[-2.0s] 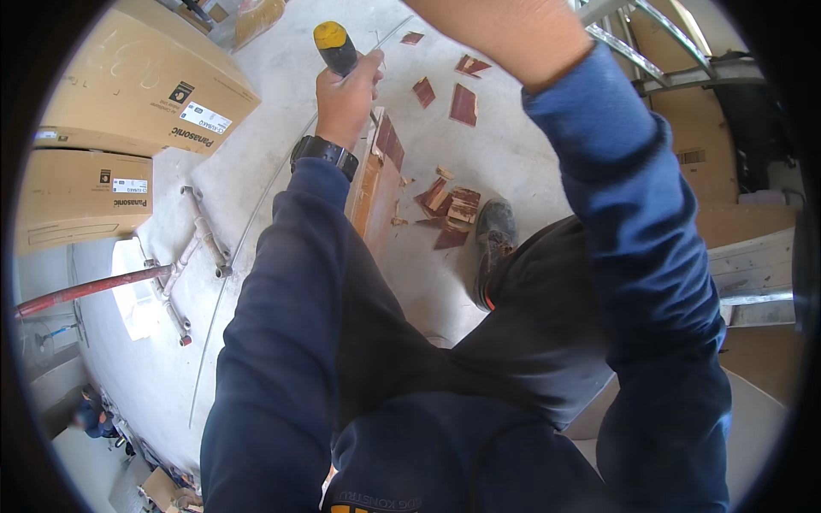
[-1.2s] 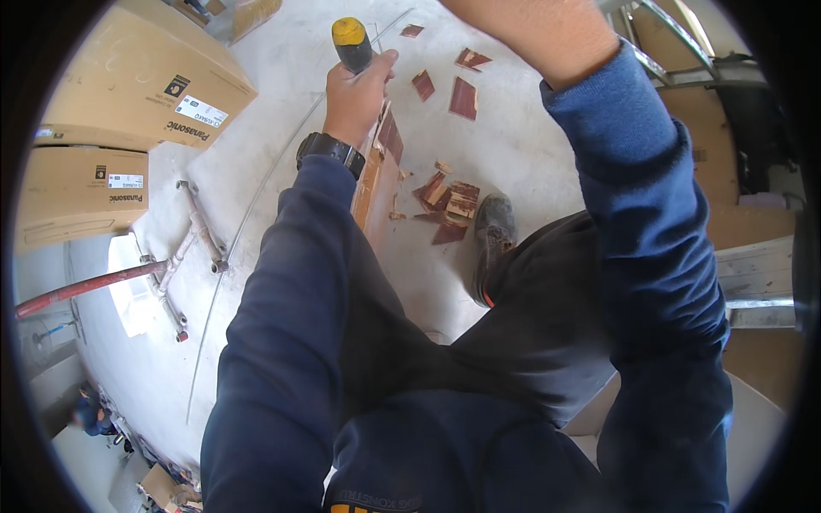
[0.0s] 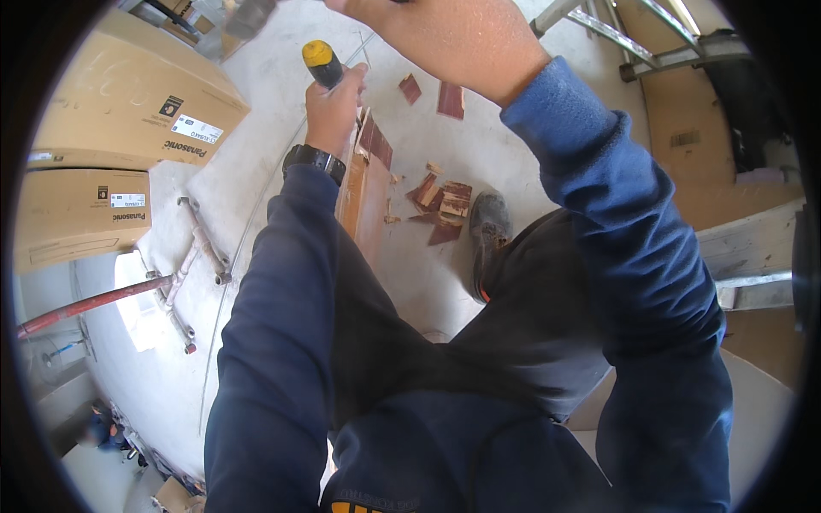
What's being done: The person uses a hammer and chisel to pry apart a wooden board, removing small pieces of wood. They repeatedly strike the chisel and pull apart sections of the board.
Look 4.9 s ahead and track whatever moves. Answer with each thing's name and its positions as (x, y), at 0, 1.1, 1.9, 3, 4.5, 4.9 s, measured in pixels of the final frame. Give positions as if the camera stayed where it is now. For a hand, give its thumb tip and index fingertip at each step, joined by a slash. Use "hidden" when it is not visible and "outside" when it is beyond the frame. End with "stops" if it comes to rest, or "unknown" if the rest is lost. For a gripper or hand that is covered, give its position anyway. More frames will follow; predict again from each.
yellow and black handled chisel: (331, 77) (328, 83) (338, 91) (409, 87) (409, 41) (405, 26)
wooden-handled hammer: (257, 13) outside (345, 7) (456, 97) (465, 80) (456, 72)
layered plywood board: (366, 190) (366, 190) (366, 190) (375, 206) (352, 229) (355, 233)
left hand: (359, 67)/(355, 77) (357, 76)/(353, 85) (367, 85)/(364, 98) (366, 136)/(356, 120) (327, 164)/(318, 153) (332, 179)/(331, 170)
right hand: (378, 11)/(400, 22) (350, 10)/(384, 26) (349, 36)/(397, 51) (394, 72)/(415, 83) (406, 6)/(409, 19) (402, 2)/(392, 1)

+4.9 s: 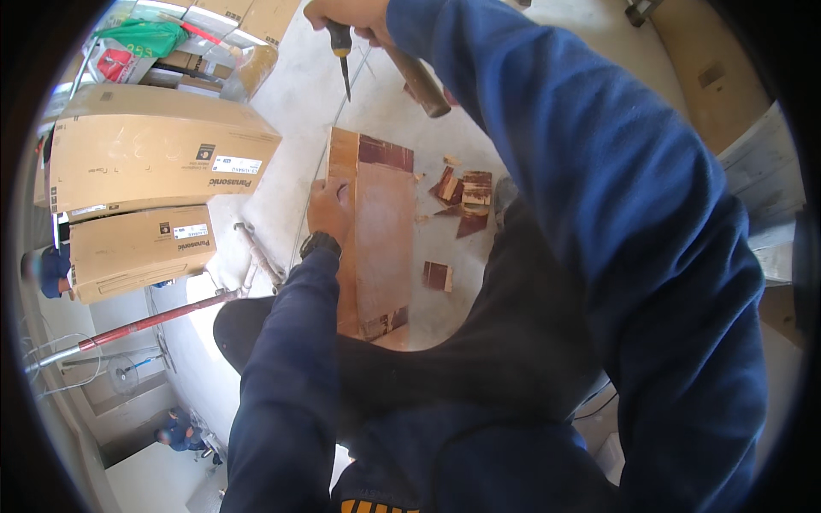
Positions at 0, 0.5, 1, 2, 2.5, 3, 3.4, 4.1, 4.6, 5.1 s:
yellow and black handled chisel: (341, 45) (348, 54) (348, 65) (331, 154) (324, 155) stops
wooden-handled hammer: (408, 67) (414, 69) (416, 72) (361, 131) (366, 154) (381, 164) (281, 155) (257, 170) (242, 180) (242, 178)
left hand: (346, 191)/(344, 183) (352, 187)/(347, 187) (347, 181)/(334, 172) (351, 213)/(336, 200) (345, 172)/(335, 155) (339, 172)/(336, 162) (338, 174)/(334, 164) unknown
right hand: (325, 28)/(321, 28) (329, 31)/(341, 33) (319, 44)/(343, 50) (306, 160)/(335, 141) (295, 163)/(323, 134) (255, 120)/(307, 128) (266, 156)/(304, 133) (252, 156)/(288, 131) (257, 145)/(292, 126) (249, 146)/(286, 131)

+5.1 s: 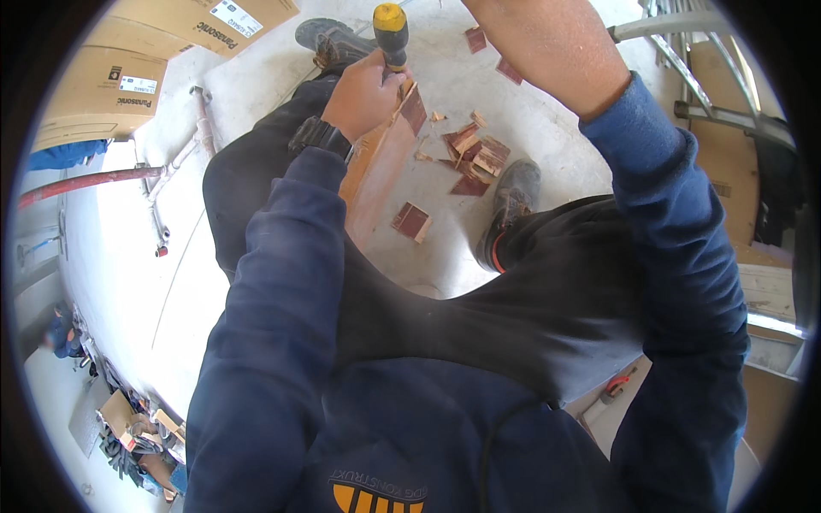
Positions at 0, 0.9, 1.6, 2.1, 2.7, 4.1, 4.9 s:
yellow and black handled chisel: (393, 45) (390, 48) (385, 52) (388, 59) (388, 59) (395, 68) (373, 66)
wooden-handled hammer: outside outside (398, 9) (428, 24) (491, 91) (456, 59) (456, 59)
left hand: (403, 76)/(401, 65) (414, 66)/(400, 65) (410, 69)/(398, 68) (409, 72)/(399, 67) (409, 65)/(405, 66) (417, 74)/(407, 72) (393, 63)/(391, 70)
right hand: outside (441, 3)/(479, 16) outside (420, 26)/(449, 23) (490, 110)/(489, 87) (419, 112)/(431, 98) (411, 103)/(401, 97)

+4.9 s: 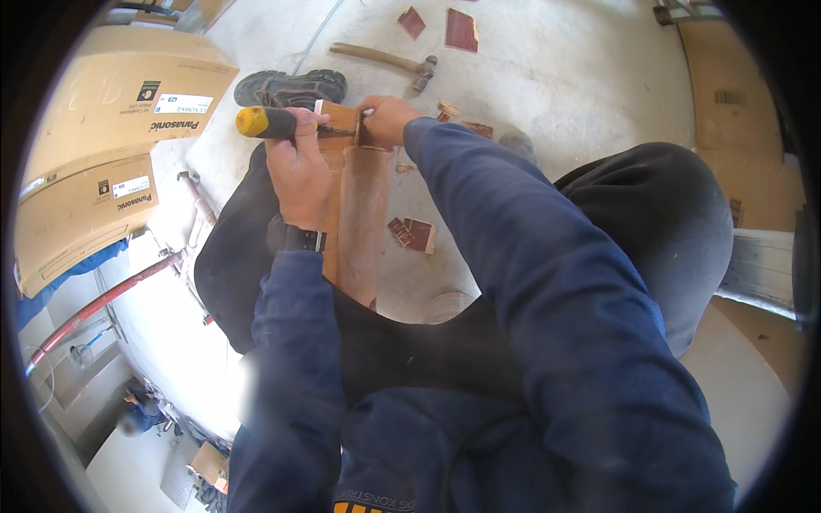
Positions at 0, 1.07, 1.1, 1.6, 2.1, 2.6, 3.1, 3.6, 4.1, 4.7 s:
yellow and black handled chisel: (289, 124) (308, 125) (310, 123) (301, 61) hidden hidden hidden hidden hidden (222, 347)
layered plywood board: (355, 212) (350, 217) (353, 214) (356, 180) (276, 36) hidden hidden (81, 155) (73, 279) (239, 218)
left hand: (302, 113)/(310, 117) (337, 139)/(310, 137) (339, 138)/(312, 136) (336, 71)/(314, 76) unknown
right hand: (366, 123)/(355, 119) (354, 159)/(363, 156) (358, 154)/(369, 154) (395, 99)/(406, 116) outside unknown

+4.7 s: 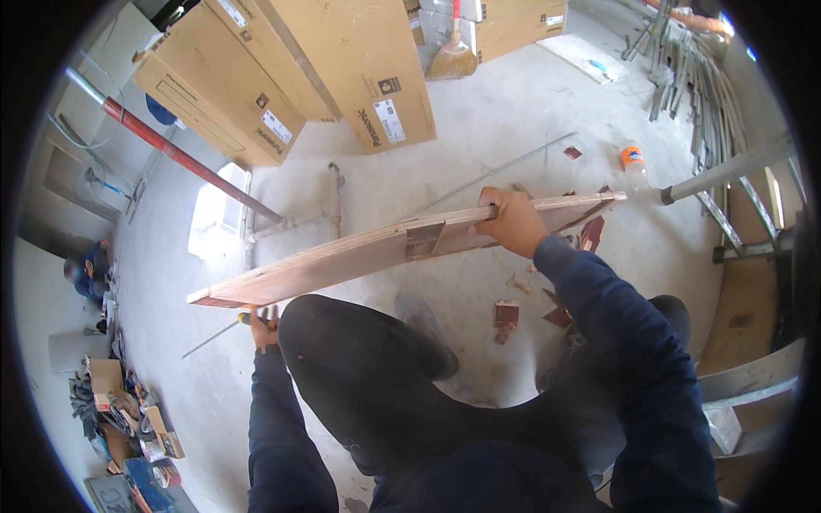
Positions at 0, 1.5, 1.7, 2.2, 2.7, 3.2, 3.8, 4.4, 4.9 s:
yellow and black handled chisel: (251, 319) (370, 189) (366, 188) (351, 192) (393, 189) (405, 194) (404, 199) stops
layered plywood board: (404, 246) (426, 269) (436, 268) (439, 263) (441, 269) (434, 274) (440, 269) stops
left hand: (250, 310)/(266, 306) (391, 186)/(379, 181) (388, 190)/(373, 182) (372, 186)/(365, 186) (412, 182)/(402, 177) (428, 205)/(418, 186) (425, 224)/(423, 200) (421, 225)/(423, 213) (422, 225)/(424, 212)
right hand: (476, 229)/(483, 216) (452, 257)/(456, 241) (447, 260)/(453, 248) (428, 265)/(434, 251) (459, 260)/(462, 243) (437, 272)/(441, 258) (446, 261)/(445, 252) stops

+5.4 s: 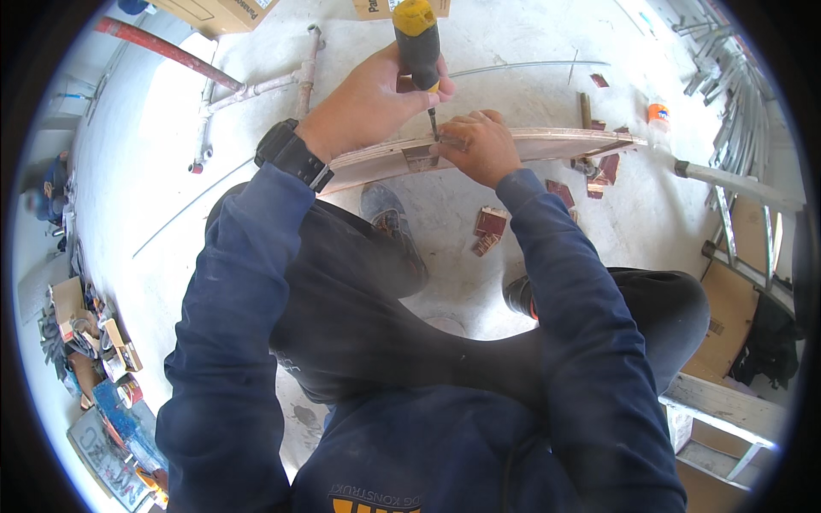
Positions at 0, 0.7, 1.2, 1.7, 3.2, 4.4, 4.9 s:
yellow and black handled chisel: (421, 62) (418, 93) (405, 82) (447, 89) (490, 116) (476, 147) (472, 147)
wooden-handled hammer: (586, 122) (586, 122) (586, 122) (604, 150) (746, 242) (744, 188) (739, 232)
layered plywood board: (430, 155) (499, 167) (499, 167) (499, 167) (499, 140) (535, 162) (499, 165)
left hand: (431, 96)/(439, 78) (431, 129)/(443, 102) (427, 124)/(435, 94) (450, 131)/(460, 110) (485, 128)/(481, 111) (468, 166)/(460, 146) (442, 177)/(435, 154)
right hand: (438, 148)/(439, 136) (640, 185)/(637, 183) (579, 179)/(586, 173) (595, 189)/(596, 190) (676, 194)/(685, 189) (744, 160)/(734, 178) (710, 172)/(708, 195)

